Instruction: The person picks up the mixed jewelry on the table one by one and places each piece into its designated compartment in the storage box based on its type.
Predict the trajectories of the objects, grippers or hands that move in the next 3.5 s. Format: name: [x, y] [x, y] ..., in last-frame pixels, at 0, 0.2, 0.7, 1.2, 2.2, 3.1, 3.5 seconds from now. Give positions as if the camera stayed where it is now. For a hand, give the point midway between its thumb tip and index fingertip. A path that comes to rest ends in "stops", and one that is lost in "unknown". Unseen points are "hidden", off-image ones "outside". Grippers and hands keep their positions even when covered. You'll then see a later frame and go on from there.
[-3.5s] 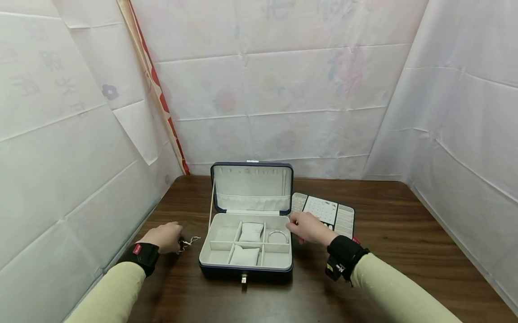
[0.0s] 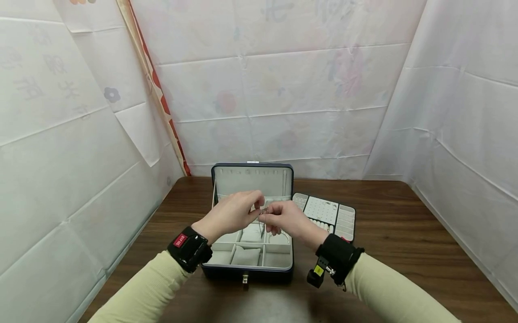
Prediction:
silver chain necklace: [262, 223] [264, 224] [264, 228] [264, 226] [263, 209] [261, 208] hidden
left hand: [252, 212] [251, 216] [256, 221] [255, 218] [251, 196] [256, 194] unknown
right hand: [255, 223] [257, 219] [259, 220] [259, 218] [260, 219] [265, 215] unknown

